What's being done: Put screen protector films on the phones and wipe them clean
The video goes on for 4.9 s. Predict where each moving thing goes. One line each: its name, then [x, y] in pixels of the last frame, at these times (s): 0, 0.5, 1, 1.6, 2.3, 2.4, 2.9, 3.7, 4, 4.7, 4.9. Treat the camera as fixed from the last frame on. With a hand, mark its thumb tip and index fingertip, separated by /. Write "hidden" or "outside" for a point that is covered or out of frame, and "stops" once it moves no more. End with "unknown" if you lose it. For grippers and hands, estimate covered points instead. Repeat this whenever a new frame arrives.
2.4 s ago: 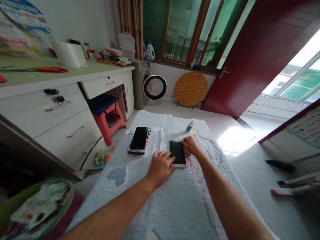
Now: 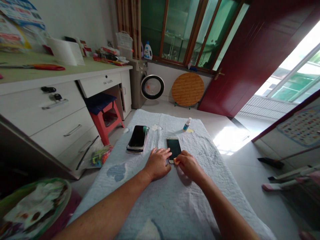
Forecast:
small orange cleaning cloth: [175, 161] [175, 152] [171, 138] [171, 153] [172, 139] [173, 139] [174, 153] [182, 155] [181, 155] stops
left hand: [170, 164]/[173, 154] [174, 163]/[173, 155] [173, 163]/[173, 156] [175, 163]/[173, 156] [172, 164]/[171, 158] [173, 163]/[171, 158] [174, 164]/[173, 157] [171, 163]/[172, 154] [174, 164]/[171, 153] [177, 161]/[172, 152] [171, 159]/[172, 151]
right hand: [178, 161]/[176, 165] [179, 153]/[174, 156] [173, 138]/[171, 141] [173, 154]/[170, 158] [174, 139]/[171, 142] [175, 140]/[172, 141] [176, 154]/[172, 157] [182, 154]/[181, 155] [180, 154]/[180, 157] [181, 152]/[179, 153] [178, 153]/[178, 153]

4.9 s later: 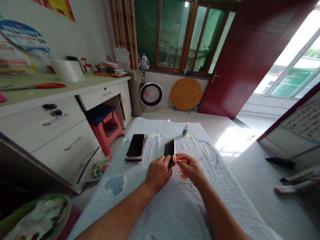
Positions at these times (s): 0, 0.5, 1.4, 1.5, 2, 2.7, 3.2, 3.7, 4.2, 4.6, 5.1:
white smartphone: [170, 153] [172, 159] [173, 163] stops
small orange cleaning cloth: [178, 163] [180, 160] [177, 157] [176, 157] [174, 165] [177, 169] [179, 158] [172, 162] [176, 148] [167, 146] [170, 146]
left hand: [170, 167]/[171, 158] [169, 165]/[166, 153] [173, 178]/[170, 166] [173, 178]/[169, 167] [176, 176]/[171, 164] stops
right hand: [176, 160]/[176, 161] [180, 158]/[178, 159] [179, 160]/[175, 157] [179, 161]/[175, 158] [176, 167]/[172, 169] [180, 170]/[177, 174] [181, 159]/[177, 159] [173, 164]/[170, 164] [177, 149]/[175, 152] [167, 149]/[166, 151] [171, 147]/[170, 150]

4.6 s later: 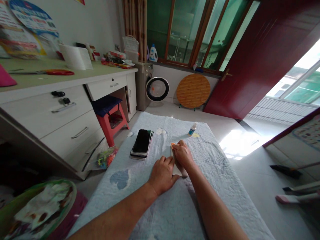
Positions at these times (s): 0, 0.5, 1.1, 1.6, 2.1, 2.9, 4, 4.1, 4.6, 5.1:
small orange cleaning cloth: [173, 145] [176, 145] [179, 145] [172, 144] [181, 145] [177, 145] [181, 147] [182, 145] [173, 147] [169, 150]
right hand: [173, 147]/[171, 150] [177, 146]/[175, 149] [179, 147]/[178, 151] [173, 145]/[171, 145] [181, 145]/[179, 147] [179, 145]/[178, 147] [182, 148]/[180, 150] [182, 145]/[180, 149] [173, 149]/[171, 151] [171, 153]/[170, 155]

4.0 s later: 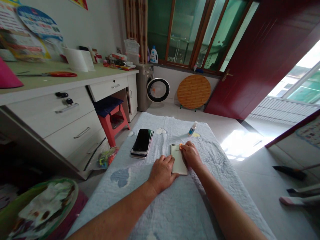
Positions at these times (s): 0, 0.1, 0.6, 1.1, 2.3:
small orange cleaning cloth: [181, 147] [182, 145] [173, 147] [169, 149] [174, 159]
left hand: [180, 174]/[175, 160] [180, 174]/[176, 160] [180, 173]/[176, 160] [179, 175]/[177, 165] [179, 174]/[176, 170]
right hand: [182, 147]/[180, 150] [182, 145]/[180, 148] [173, 148]/[172, 151] [171, 152]/[170, 154] [175, 159]/[174, 163]

